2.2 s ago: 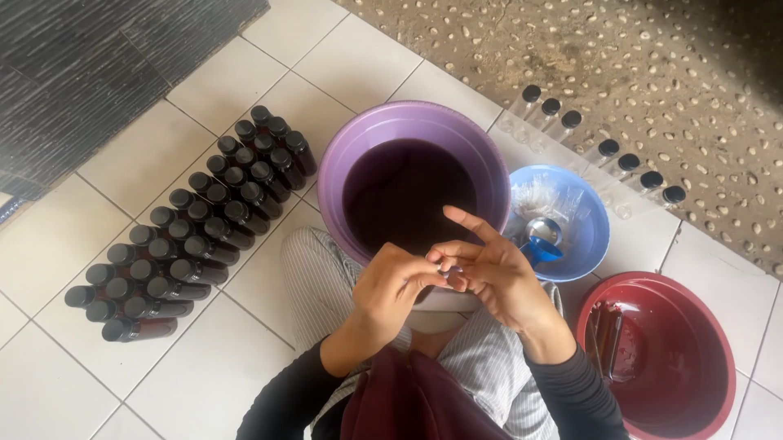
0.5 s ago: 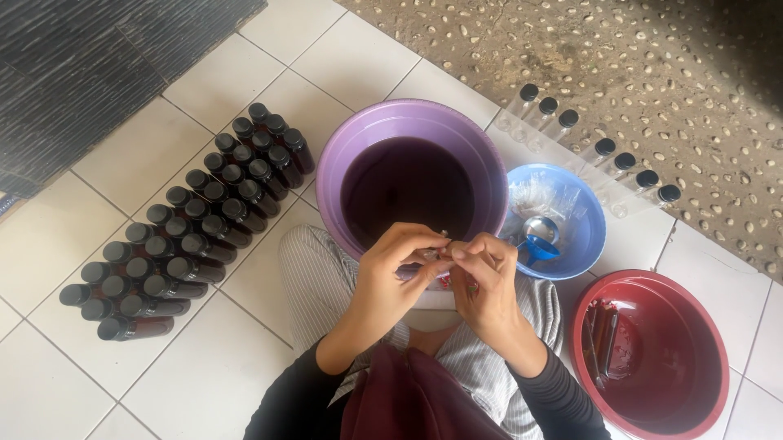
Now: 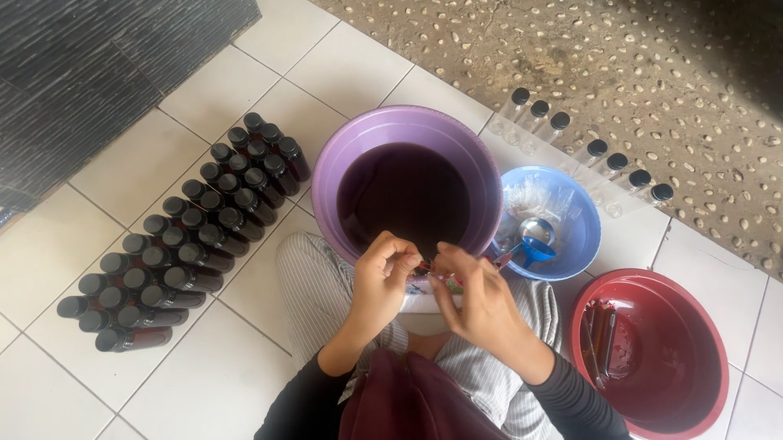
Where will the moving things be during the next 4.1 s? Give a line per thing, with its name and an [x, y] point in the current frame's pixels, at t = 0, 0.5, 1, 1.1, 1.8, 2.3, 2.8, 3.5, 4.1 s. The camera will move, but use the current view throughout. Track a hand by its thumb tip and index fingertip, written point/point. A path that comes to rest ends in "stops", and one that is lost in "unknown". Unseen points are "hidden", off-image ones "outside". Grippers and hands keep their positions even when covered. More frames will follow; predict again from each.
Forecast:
clear plastic ice-pop sleeve: [423, 266] [449, 287] [441, 282] [438, 276] [432, 275] [433, 263] [444, 278] [589, 314] [583, 338]
left hand: [417, 251]/[417, 259] [448, 284]/[451, 290] [428, 261]/[428, 262] [424, 261]/[425, 259] [427, 269]/[421, 272] [418, 263]/[407, 283] [424, 253]/[403, 255] [578, 304]/[578, 277] [560, 341]/[566, 320]
right hand: [435, 277]/[440, 246] [457, 261]/[441, 244] [464, 264]/[462, 213] [462, 268]/[460, 218] [446, 280]/[425, 233] [453, 261]/[435, 222] [486, 262]/[467, 247] [579, 350]/[592, 336] [571, 364]/[576, 362]

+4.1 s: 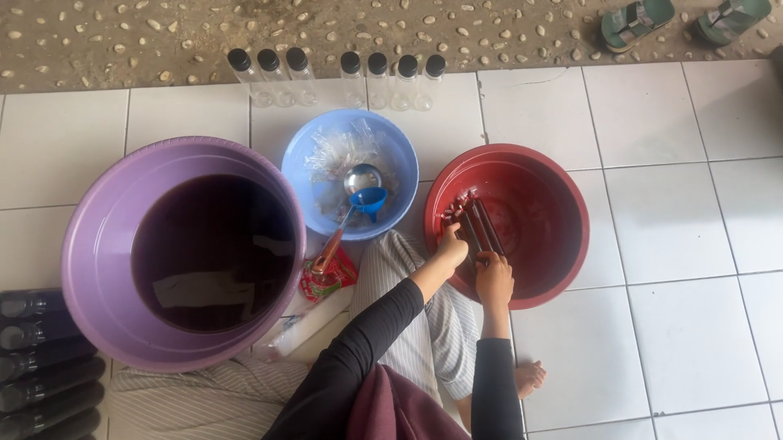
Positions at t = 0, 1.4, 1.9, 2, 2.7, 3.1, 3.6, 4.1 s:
clear plastic ice-pop sleeve: [472, 235] [457, 241] stops
clear plastic ice-pop sleeve: hidden hidden hidden hidden [295, 325] [287, 325] [194, 366] [242, 270]
left hand: [462, 246]/[458, 223] [276, 341]/[270, 340] [284, 338]/[291, 330] [283, 335]/[288, 329] [290, 332]/[287, 335] [273, 338]/[272, 339] [136, 395]/[155, 381] [224, 388]/[232, 377]
right hand: [477, 263]/[480, 258] [302, 329]/[285, 318] [306, 321]/[293, 316] [305, 321]/[294, 315] [302, 316]/[298, 314] [298, 321]/[290, 316] [282, 352]/[280, 315] [243, 292]/[244, 301]

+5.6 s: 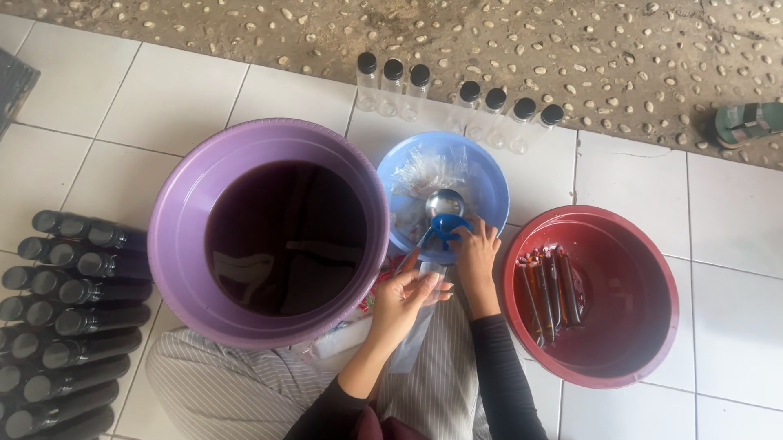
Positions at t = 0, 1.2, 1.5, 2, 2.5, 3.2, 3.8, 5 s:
clear plastic ice-pop sleeve: [416, 320] [260, 403] [250, 408] hidden hidden hidden [299, 422] [286, 359]
blue plastic funnel: [449, 229] [279, 332] [260, 351] [305, 351] [380, 319] [340, 329] [296, 369] [268, 289]
steel ladle with brown handle: [426, 237] [426, 237] [426, 237] [426, 237] [418, 231] [428, 217] [325, 225] [307, 283]
left hand: [436, 276]/[442, 277] [277, 373]/[278, 359] [271, 384]/[270, 368] [315, 349]/[280, 330] [384, 339]/[359, 302] [340, 351]/[322, 314] [299, 388]/[278, 348] [282, 309]/[218, 280]
right hand: [451, 245]/[454, 235] [298, 360]/[313, 349] [280, 384]/[286, 380] [329, 370]/[312, 348] [398, 273]/[404, 238] [410, 262]/[414, 263] [340, 265]/[321, 253] [330, 317]/[324, 313]

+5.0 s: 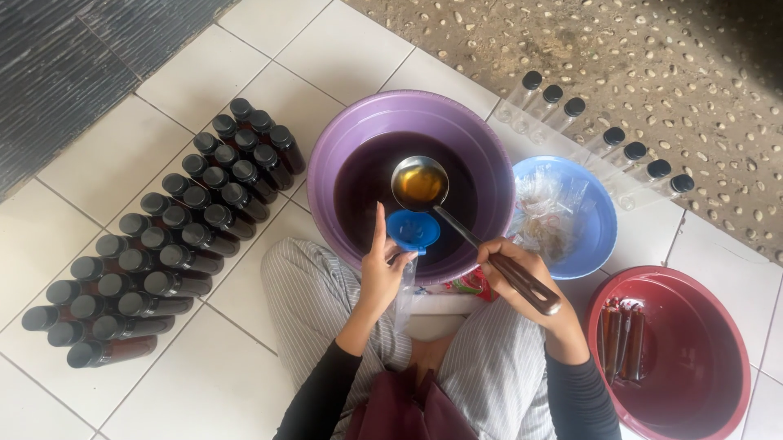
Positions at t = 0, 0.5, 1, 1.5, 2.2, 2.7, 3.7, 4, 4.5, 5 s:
clear plastic ice-pop sleeve: [405, 293] [410, 280] [412, 275] [412, 279] [413, 280] [413, 282] [404, 285] stops
steel ladle with brown handle: [466, 233] [477, 255] [491, 256] [497, 260] [499, 265] [508, 256] [489, 204] [475, 218] [458, 230] [492, 228]
left hand: [413, 252]/[378, 205] [415, 244]/[366, 196] [418, 249]/[368, 200] [423, 250]/[372, 199] [425, 247]/[371, 195] [425, 247]/[374, 194] [415, 261]/[374, 197] [407, 260]/[380, 209] [411, 264]/[383, 216] [417, 267]/[403, 217]
right hand: [485, 266]/[477, 262] [501, 300]/[491, 293] [520, 305]/[516, 306] [524, 310]/[520, 312] [524, 318]/[522, 323] [528, 332]/[526, 326] [485, 244]/[479, 224] [465, 257]/[464, 235] [463, 252]/[458, 245] [507, 262]/[500, 254]

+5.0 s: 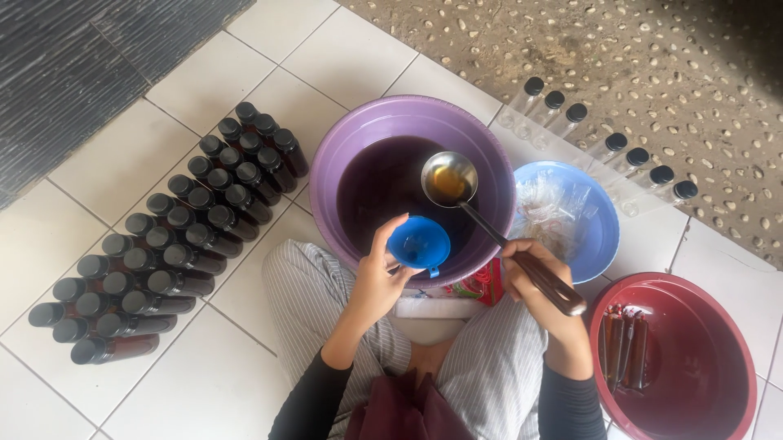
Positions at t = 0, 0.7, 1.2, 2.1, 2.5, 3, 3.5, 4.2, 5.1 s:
clear plastic ice-pop sleeve: [403, 287] [404, 290] [404, 293] hidden hidden hidden [559, 242] [565, 239] [497, 281]
blue plastic funnel: [417, 243] [428, 247] [426, 239] [437, 249] [509, 262] [550, 260] [591, 244] [561, 250] [561, 250]
steel ladle with brown handle: [492, 231] [501, 291] [515, 287] [438, 304] [534, 259] [541, 275] [539, 264] stops
left hand: [417, 268]/[404, 219] [433, 267]/[407, 212] [430, 268]/[408, 209] [436, 268]/[420, 195] [487, 271]/[503, 243] [538, 254]/[548, 246] [570, 240]/[579, 228] [578, 240]/[570, 222] [516, 290]/[516, 263]
right hand: [507, 264]/[500, 256] [530, 347]/[525, 349] [563, 349]/[556, 340] [448, 312]/[434, 299] [502, 301]/[519, 286] [539, 320]/[539, 311] [620, 259]/[615, 260] [571, 254]/[584, 234] [492, 278]/[493, 274]

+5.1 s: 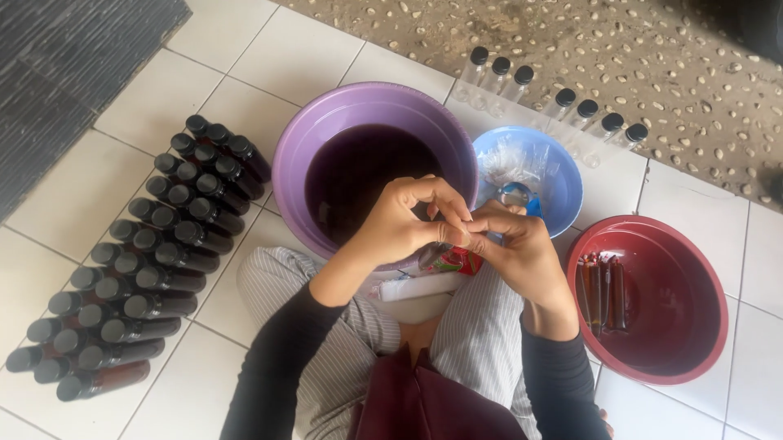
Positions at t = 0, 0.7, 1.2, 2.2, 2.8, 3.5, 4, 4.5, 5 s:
clear plastic ice-pop sleeve: [455, 238] [445, 257] [453, 292] [425, 289] [430, 291] [418, 282] [443, 337] [455, 274] [455, 255]
left hand: [472, 243]/[468, 217] [446, 261]/[447, 247] [468, 287]/[458, 283] [431, 246]/[428, 251] [445, 259]/[437, 265] [423, 230]/[422, 241] [462, 319]/[454, 326] [472, 273]/[470, 279] [469, 243]/[471, 252]
right hand: [452, 237]/[453, 234] [437, 249]/[437, 246] [493, 248]/[459, 242] [446, 293]/[408, 282] [430, 281]/[407, 297] [430, 306]/[406, 267] [478, 319]/[453, 370] [455, 278]/[457, 282] [446, 273]/[451, 268]

